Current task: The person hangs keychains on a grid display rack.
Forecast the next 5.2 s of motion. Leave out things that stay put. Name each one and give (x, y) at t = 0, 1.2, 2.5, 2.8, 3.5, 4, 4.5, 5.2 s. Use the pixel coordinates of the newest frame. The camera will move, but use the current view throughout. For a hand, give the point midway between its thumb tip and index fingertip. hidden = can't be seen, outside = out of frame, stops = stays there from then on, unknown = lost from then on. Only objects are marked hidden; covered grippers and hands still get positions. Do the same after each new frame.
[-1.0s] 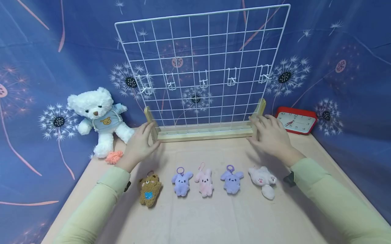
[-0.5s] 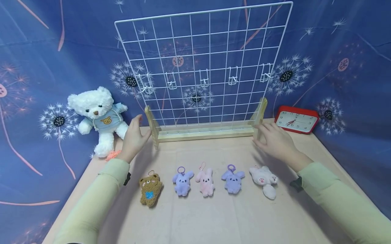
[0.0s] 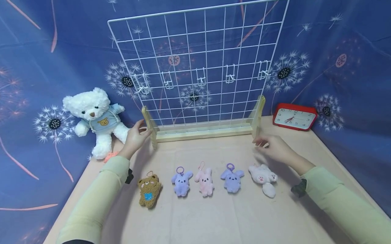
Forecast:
white cat plush keychain: (263, 178) (263, 178) (256, 160) (255, 153) (262, 122) (266, 105) (267, 96) (264, 94)
right hand: (260, 146) (260, 166) (262, 143) (263, 137) (271, 106) (275, 85) (278, 72) (273, 72)

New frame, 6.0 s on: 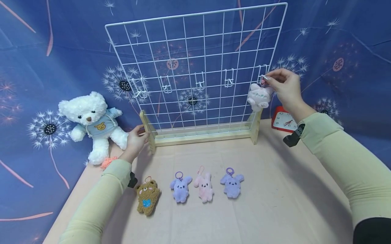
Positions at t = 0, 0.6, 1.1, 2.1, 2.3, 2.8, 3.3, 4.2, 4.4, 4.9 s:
purple bunny plush keychain: (232, 186) (232, 186) (232, 186) (232, 186) (232, 186) (233, 185) (233, 185) (232, 182) (232, 178) (230, 166)
right hand: (270, 75) (279, 85) (257, 116) (233, 171) (233, 172) (234, 174) (236, 172) (235, 162) (234, 158) (234, 149)

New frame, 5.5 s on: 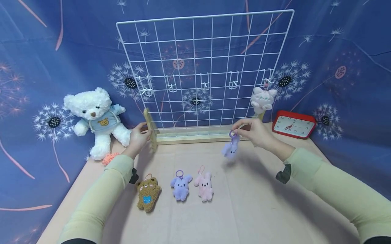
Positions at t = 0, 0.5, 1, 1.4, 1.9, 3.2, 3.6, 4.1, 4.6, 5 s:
purple bunny plush keychain: (230, 149) (230, 128) (234, 114) (234, 106) (233, 105) (235, 101) stops
right hand: (237, 131) (238, 108) (242, 90) (244, 82) (243, 82) (255, 88) (231, 123) (209, 160) (206, 167) (206, 167)

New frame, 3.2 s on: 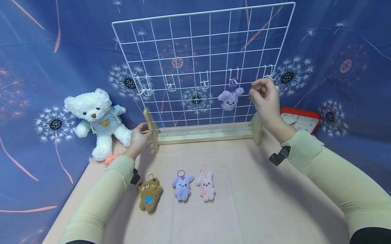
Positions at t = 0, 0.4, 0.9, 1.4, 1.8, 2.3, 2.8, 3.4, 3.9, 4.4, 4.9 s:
pink bunny plush keychain: (206, 187) (206, 187) (206, 187) (206, 187) (207, 186) (207, 186) (206, 184) (205, 172) (208, 153) (207, 143) (207, 125)
right hand: (256, 85) (232, 122) (210, 160) (207, 167) (207, 167) (208, 163) (205, 158) (205, 148) (205, 140) (205, 126) (208, 102)

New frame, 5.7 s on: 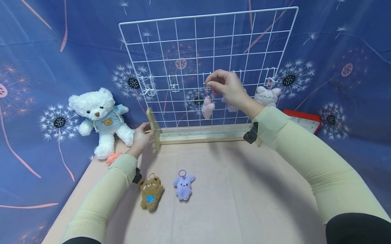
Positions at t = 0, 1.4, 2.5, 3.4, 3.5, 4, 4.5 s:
right hand: (210, 82) (215, 81) (191, 140) (186, 172) (185, 173) (186, 174) (187, 171)

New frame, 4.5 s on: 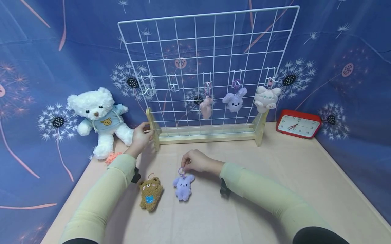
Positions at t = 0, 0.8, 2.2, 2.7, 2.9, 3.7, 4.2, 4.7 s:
purple bunny plush keychain: (183, 187) (180, 176) (174, 137) (171, 122) (170, 118) (172, 110) (173, 105) (174, 105)
right hand: (187, 171) (180, 159) (177, 117) (176, 101) (175, 95) (179, 89) stops

